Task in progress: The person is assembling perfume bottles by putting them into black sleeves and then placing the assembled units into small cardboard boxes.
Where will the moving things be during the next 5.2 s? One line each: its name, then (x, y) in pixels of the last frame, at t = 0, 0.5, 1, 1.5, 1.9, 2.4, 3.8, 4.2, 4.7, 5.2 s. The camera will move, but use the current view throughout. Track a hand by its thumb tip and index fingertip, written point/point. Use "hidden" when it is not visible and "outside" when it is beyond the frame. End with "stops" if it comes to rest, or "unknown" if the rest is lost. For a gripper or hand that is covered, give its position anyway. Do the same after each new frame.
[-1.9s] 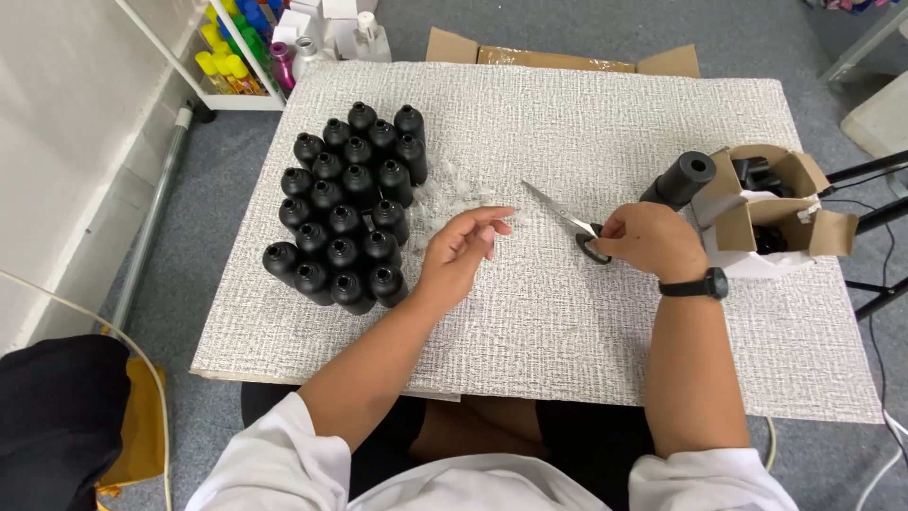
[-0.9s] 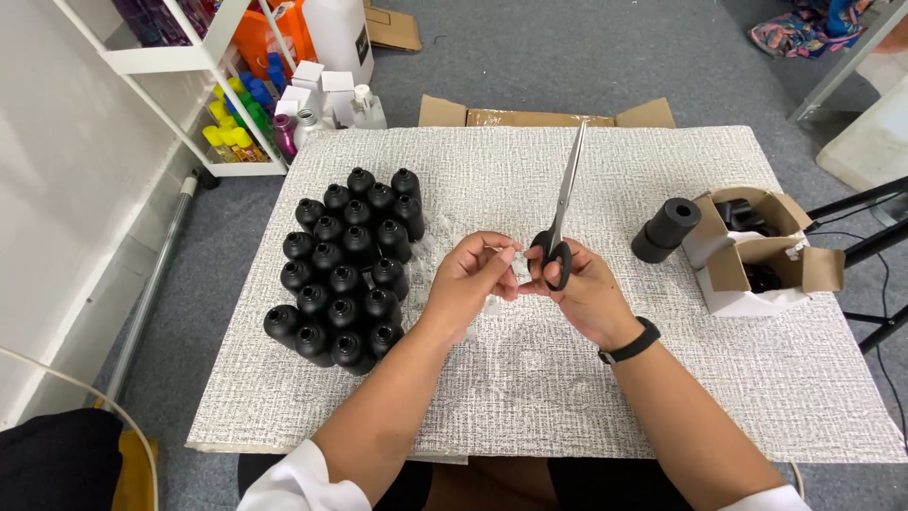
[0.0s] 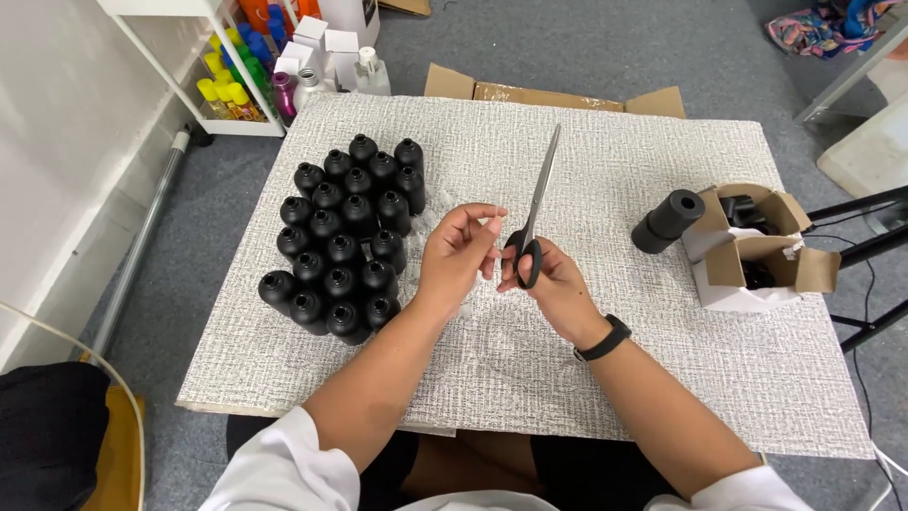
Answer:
black-handled scissors: (529, 230) (532, 236) (525, 243) (524, 246) (521, 250) (516, 253) stops
right hand: (523, 253)/(506, 254) (524, 259)/(506, 256) (519, 274)/(505, 270) (517, 277)/(505, 271) (512, 277)/(508, 273) (503, 285)/(511, 284) (503, 281)/(522, 278) (502, 283)/(523, 276) (501, 286)/(519, 278) (502, 286)/(521, 285)

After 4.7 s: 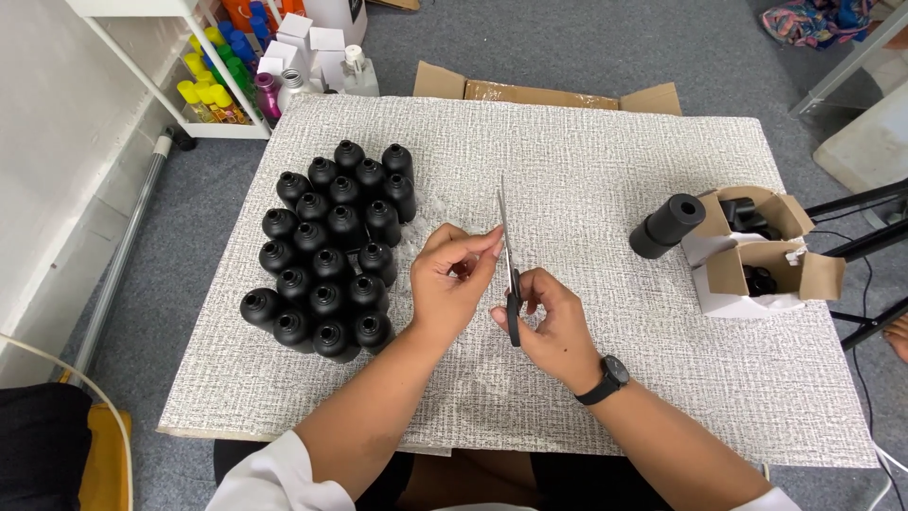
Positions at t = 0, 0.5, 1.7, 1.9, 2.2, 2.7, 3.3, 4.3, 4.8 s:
black-handled scissors: (511, 277) (509, 278) (506, 279) (506, 279) (505, 279) (505, 279) (508, 273) (570, 242) (559, 249)
left hand: (499, 249)/(497, 231) (496, 248)/(496, 231) (497, 248)/(497, 231) (497, 248)/(497, 231) (498, 247)/(497, 231) (497, 248)/(497, 231) (498, 243)/(495, 227) (471, 226)/(472, 206) (467, 227)/(459, 230)
right hand: (493, 310)/(512, 299) (494, 309)/(514, 307) (493, 307)/(513, 314) (491, 306)/(512, 315) (492, 305)/(512, 314) (490, 305)/(512, 317) (496, 298)/(507, 312) (583, 238)/(587, 236) (524, 277)/(508, 260)

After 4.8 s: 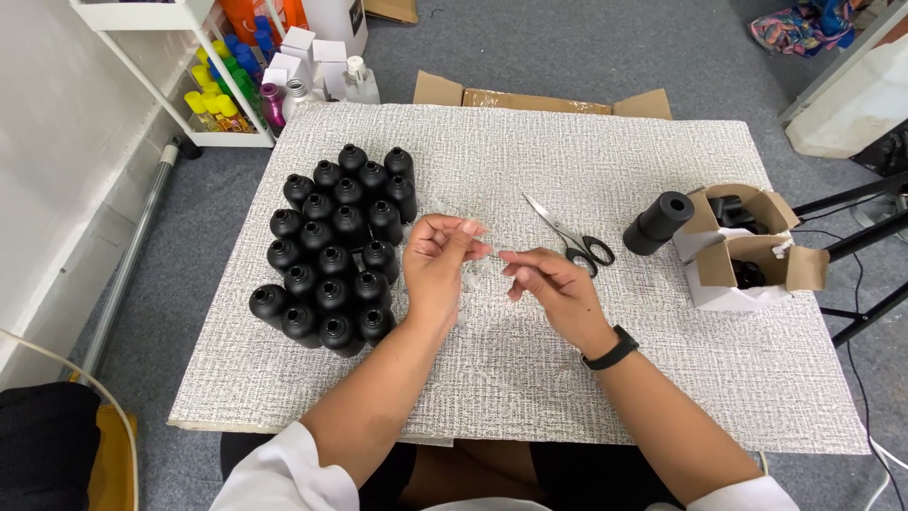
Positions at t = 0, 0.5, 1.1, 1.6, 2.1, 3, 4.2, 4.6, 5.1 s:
clear spray pump with tube: (502, 257) (542, 247) (557, 235) (559, 236) (557, 236) (610, 217) (558, 247) (546, 256) (543, 258)
black perfume bottle: (376, 324) (376, 324) (376, 324) (379, 335) (385, 332) (467, 243) (477, 259) (483, 264) (482, 267)
left hand: (467, 223)/(460, 227) (455, 216)/(453, 217) (455, 228)/(468, 201) (381, 347)/(373, 303) (374, 364)/(379, 320) (491, 254)/(469, 225) (506, 269)/(489, 234) (508, 273)/(494, 241) (505, 274)/(495, 245)
right hand: (522, 270)/(506, 254) (546, 248)/(548, 231) (571, 230)/(566, 224) (573, 227)/(564, 228) (573, 230)/(567, 229) (611, 215)/(621, 204) (557, 251)/(559, 235) (551, 257)/(549, 243) (548, 257)/(546, 248)

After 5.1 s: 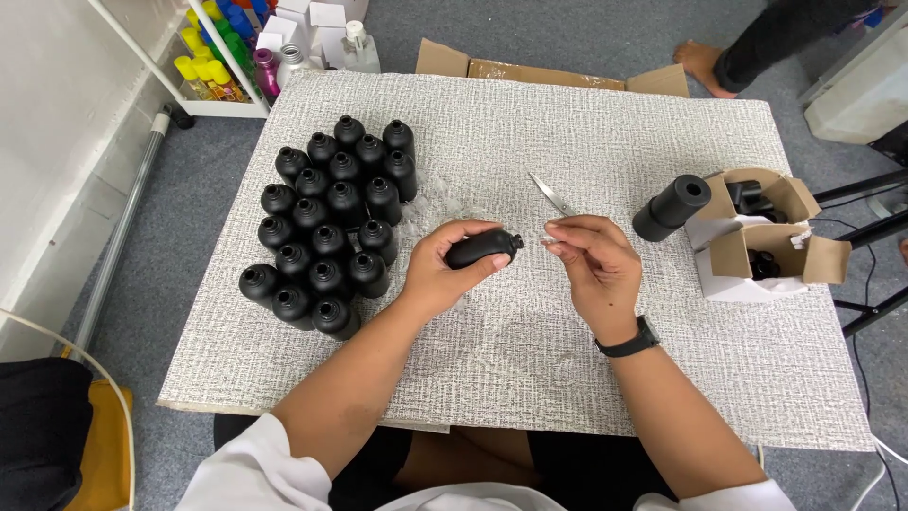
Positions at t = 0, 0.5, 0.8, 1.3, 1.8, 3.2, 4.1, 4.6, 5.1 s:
clear spray pump with tube: (548, 241) (541, 248) (530, 253) (528, 258) (532, 254) (506, 248) stops
black perfume bottle: (482, 248) (483, 254) (488, 258) (490, 264) (491, 270) (483, 280) stops
small open white cardboard box: (756, 264) (756, 264) (756, 264) (756, 264) (756, 264) (773, 256) (663, 281) stops
left hand: (507, 257)/(497, 226) (502, 256)/(497, 233) (505, 261)/(503, 243) (501, 258)/(501, 248) stops
right hand: (553, 240)/(551, 231) (545, 246)/(543, 237) (531, 256)/(529, 247) (530, 258)/(528, 250) (529, 263)/(540, 228) (658, 250)/(677, 209) (656, 317)/(664, 306) (691, 293)/(693, 285) (658, 292)/(651, 286)

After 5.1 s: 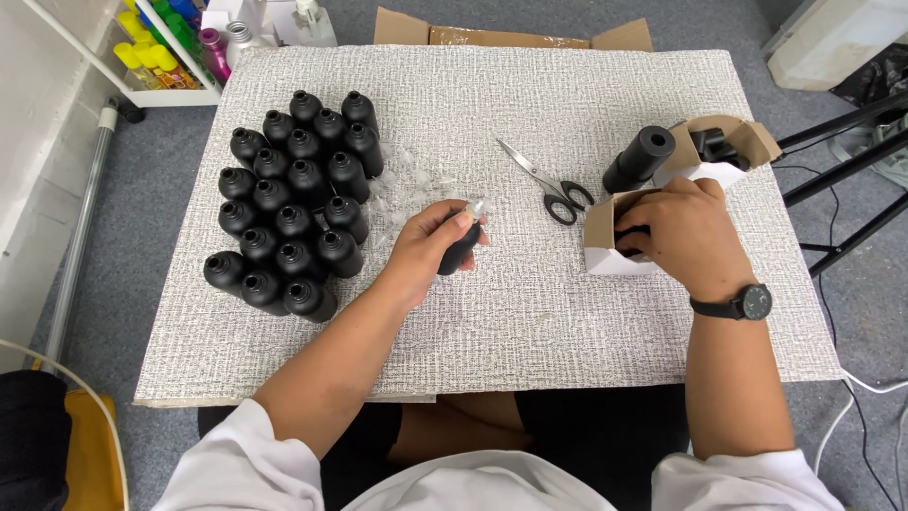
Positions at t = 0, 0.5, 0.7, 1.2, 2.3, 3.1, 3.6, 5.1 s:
clear spray pump with tube: (475, 207) (476, 195) (470, 151) (469, 158) hidden hidden hidden hidden
black perfume bottle: (458, 244) (460, 234) (461, 201) (454, 194) (457, 206) (457, 213) (451, 224) (454, 206)
small glossy black collar: hidden (613, 204) (547, 172) (500, 152) (489, 187) (485, 195) (481, 201) (488, 195)
left hand: (467, 218)/(479, 214) (464, 204)/(478, 204) (462, 158)/(476, 170) (463, 164)/(466, 167) (473, 198)/(476, 193) (471, 198)/(474, 201) (464, 190)/(470, 206) (477, 203)/(477, 194)
right hand: (631, 245)/(624, 239) (615, 221)/(622, 191) (546, 193)/(553, 157) (505, 160)/(506, 141) (497, 190)/(492, 180) (487, 198)/(483, 184) (483, 206)/(481, 188) (644, 156)/(667, 109)

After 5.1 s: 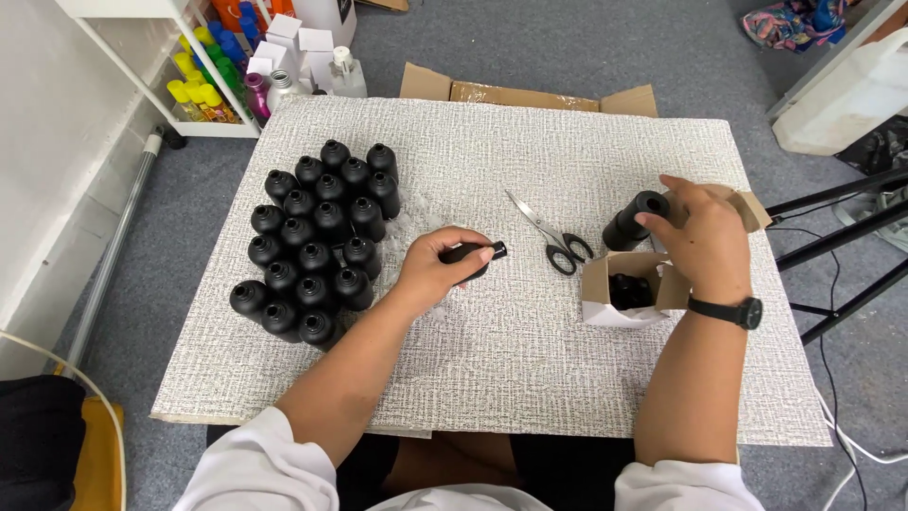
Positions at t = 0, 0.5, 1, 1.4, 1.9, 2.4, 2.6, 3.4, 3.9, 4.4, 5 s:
black perfume bottle: (467, 258) (454, 261) (416, 284) (419, 293) (429, 311) (429, 313) (429, 314) (429, 317) (427, 313) (421, 314) (430, 330)
small glossy black collar: (498, 250) (491, 256) (456, 279) (463, 289) (466, 306) hidden hidden hidden hidden hidden hidden
black cylindrical sleeve tool: (636, 221) (658, 187) (548, 261) (532, 286) (531, 302) (518, 306) (521, 306) (515, 312) (511, 321) (501, 318) (524, 321)
left hand: (488, 257)/(488, 248) (480, 268)/(479, 251) (447, 286)/(447, 270) (452, 301)/(450, 280) (444, 283)/(447, 297) (443, 291)/(439, 307) (442, 285)/(440, 303) (442, 295)/(435, 311) (440, 290)/(433, 305) (447, 297)/(426, 292) (448, 326)/(441, 326)
right hand: (645, 222)/(666, 181) (655, 209)/(699, 163) (599, 251)/(581, 234) (540, 279)/(558, 258) (542, 280)/(548, 274) (524, 284)/(533, 279) (536, 281)/(541, 280) (523, 284)/(529, 285) (526, 291)/(533, 298) (517, 288)/(520, 295) (530, 293)/(536, 294)

